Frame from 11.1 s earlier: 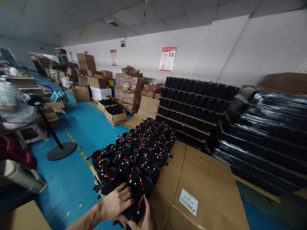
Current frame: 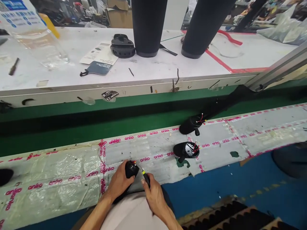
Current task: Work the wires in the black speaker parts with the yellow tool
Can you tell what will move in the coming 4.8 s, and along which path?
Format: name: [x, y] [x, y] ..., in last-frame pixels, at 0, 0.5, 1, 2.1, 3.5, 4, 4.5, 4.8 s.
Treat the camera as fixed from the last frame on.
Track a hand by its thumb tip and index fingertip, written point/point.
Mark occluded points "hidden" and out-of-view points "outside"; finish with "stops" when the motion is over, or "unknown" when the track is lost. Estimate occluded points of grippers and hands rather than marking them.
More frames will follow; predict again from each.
yellow and black hand tool: [145, 176] [138, 176] [138, 177] [136, 172] [135, 171] [134, 171] [134, 174] [133, 172]
black speaker housing with wires: [129, 175] [131, 173] [131, 173] [131, 171] [129, 171] [128, 170] [121, 176] [121, 175]
right hand: [145, 181]/[145, 175] [141, 181]/[140, 178] [141, 182]/[140, 180] [139, 178]/[141, 178] [138, 177]/[139, 176] [136, 176]/[138, 176] stops

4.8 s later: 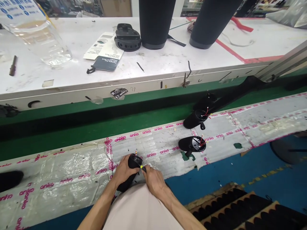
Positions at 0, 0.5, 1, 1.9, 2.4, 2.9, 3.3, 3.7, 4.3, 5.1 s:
yellow and black hand tool: [143, 168] [143, 167] [142, 166] [150, 166] [150, 169] [148, 170] stops
black speaker housing with wires: [130, 171] [131, 171] [129, 170] [131, 171] [138, 169] [138, 167] stops
right hand: [144, 171]/[145, 171] [144, 170]/[145, 170] [143, 168]/[144, 168] [149, 169]/[148, 166] [151, 172]/[150, 168] [149, 173]/[149, 172] stops

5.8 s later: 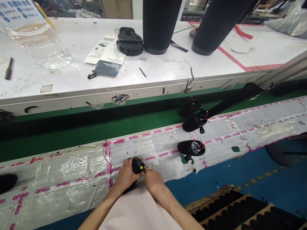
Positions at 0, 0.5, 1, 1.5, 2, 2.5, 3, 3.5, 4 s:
yellow and black hand tool: [143, 169] [146, 172] [147, 171] [153, 170] [150, 173] [151, 173] [154, 163] [179, 108] [172, 118]
black speaker housing with wires: [135, 170] [138, 170] [133, 173] [128, 173] [120, 181] [121, 183] [102, 164] [94, 166] [84, 168]
black speaker housing with wires: [190, 109] [190, 109] [190, 109] [190, 109] [190, 109] [190, 109] [190, 109] [176, 108] [159, 121]
left hand: [139, 173]/[136, 161] [141, 174]/[136, 160] [139, 174]/[138, 162] [134, 170]/[129, 156] [109, 169]/[119, 169] [105, 171]/[114, 164] [105, 161]/[93, 155] unknown
right hand: [145, 173]/[146, 172] [149, 176]/[149, 173] [147, 173]/[146, 170] [152, 172]/[151, 170] [149, 176]/[148, 172] [148, 175]/[148, 171] [152, 165]/[155, 156] [181, 112]/[181, 107] [170, 120]/[172, 122]

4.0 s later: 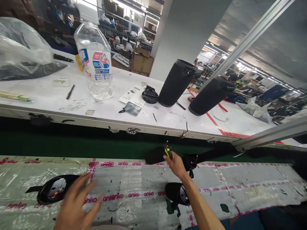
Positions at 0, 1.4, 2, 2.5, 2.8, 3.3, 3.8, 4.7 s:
yellow and black hand tool: [168, 153] [132, 212] [127, 209] [127, 209] [128, 208] [127, 204] [126, 200] [126, 206]
black speaker housing with wires: [157, 155] [125, 207] [124, 203] [124, 203] [124, 202] [122, 199] [116, 207] [122, 204]
left hand: [100, 198]/[96, 184] [123, 207]/[121, 186] [121, 207]/[120, 185] [121, 207]/[120, 185] [121, 207]/[120, 185] [120, 206]/[121, 185] [119, 204]/[122, 184] [119, 209]/[120, 187]
right hand: [165, 155]/[167, 158] [132, 219]/[131, 212] [128, 213]/[127, 213] [130, 215]/[129, 213] [130, 213]/[129, 212] [128, 209]/[128, 209] [127, 204]/[127, 199] [126, 211]/[126, 210]

